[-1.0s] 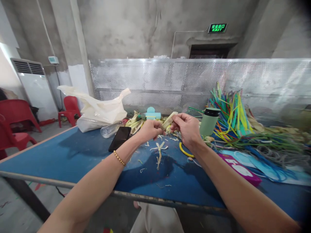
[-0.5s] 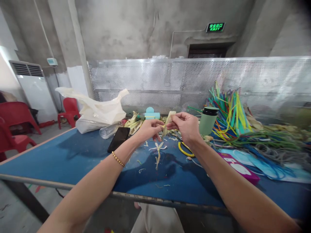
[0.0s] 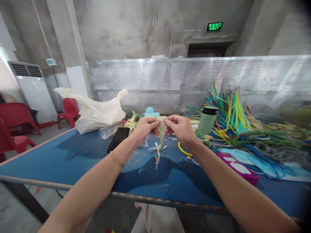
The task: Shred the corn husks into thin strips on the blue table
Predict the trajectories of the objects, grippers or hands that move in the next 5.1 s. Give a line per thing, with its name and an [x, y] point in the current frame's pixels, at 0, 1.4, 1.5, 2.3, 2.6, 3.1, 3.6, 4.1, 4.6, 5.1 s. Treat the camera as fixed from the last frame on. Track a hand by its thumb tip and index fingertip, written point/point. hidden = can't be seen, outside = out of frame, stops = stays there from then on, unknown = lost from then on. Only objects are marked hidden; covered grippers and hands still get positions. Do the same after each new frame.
pale tapered corn husk: [161, 127] [162, 135] [161, 135] [140, 121] [145, 121] [150, 119] [160, 123] [162, 124] stops
thin corn husk strip: hidden hidden hidden [186, 159] [176, 127] [178, 132] hidden hidden hidden hidden
left hand: [163, 123]/[161, 127] [162, 125]/[160, 128] [162, 124]/[160, 127] [140, 113]/[138, 114] [147, 114]/[145, 115] [154, 122]/[155, 118] [160, 127]/[163, 120] [163, 123]/[164, 123] stops
right hand: [163, 120]/[165, 123] [161, 125]/[163, 126] [162, 125]/[163, 126] [193, 147]/[189, 147] [176, 122]/[178, 124] [183, 128]/[180, 130] [161, 127]/[162, 126] [164, 121]/[166, 124] stops

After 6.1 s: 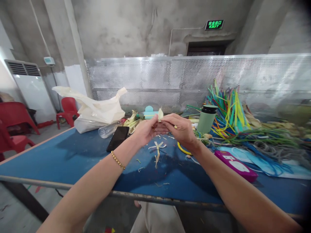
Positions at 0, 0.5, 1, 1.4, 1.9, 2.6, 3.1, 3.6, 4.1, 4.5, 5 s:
left hand: [160, 114]/[164, 123] [160, 120]/[160, 121] [159, 122]/[159, 122] [162, 123]/[162, 123] [163, 124]/[164, 124] [163, 124]/[164, 120] [164, 124]/[166, 119] [165, 124]/[165, 122] [165, 125]/[165, 121] [165, 125]/[165, 121] [163, 124]/[164, 121]
right hand: [164, 122]/[159, 122] [162, 123]/[159, 124] [162, 127]/[158, 127] [162, 125]/[159, 127] [161, 125]/[163, 125] [164, 123]/[164, 123] [164, 122]/[166, 124] [162, 123]/[167, 121] [161, 125]/[165, 121] [161, 124]/[165, 118] [161, 123]/[165, 125]

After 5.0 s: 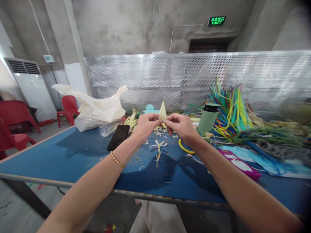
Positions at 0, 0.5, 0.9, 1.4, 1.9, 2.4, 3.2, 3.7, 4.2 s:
pale tapered corn husk: [162, 113] [164, 113] [162, 117] [160, 117] [161, 118] [160, 119] [161, 120] stops
left hand: [164, 122]/[166, 119] [165, 119]/[164, 123] [164, 119]/[162, 124] [161, 118]/[160, 122] [163, 120]/[163, 121] [162, 121]/[161, 124] [163, 122]/[162, 125] [161, 124]/[160, 127] [165, 125]/[165, 128]
right hand: [162, 121]/[167, 124] [165, 121]/[168, 123] [163, 120]/[167, 121] [164, 121]/[160, 121] [165, 122]/[161, 122] [164, 124]/[160, 123] [163, 124]/[164, 127] [163, 124]/[162, 126] [167, 124]/[166, 126]

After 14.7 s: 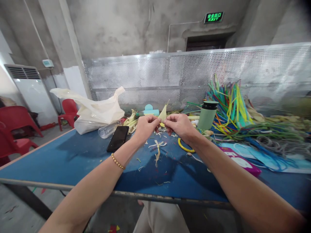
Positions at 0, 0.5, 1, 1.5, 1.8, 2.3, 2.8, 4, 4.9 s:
right hand: [159, 121]/[167, 126] [161, 123]/[167, 126] [163, 124]/[168, 128] [166, 117]/[166, 119] [161, 122]/[161, 124] [162, 123]/[163, 126] [164, 122]/[163, 126] [161, 120]/[163, 127] [163, 122]/[167, 126]

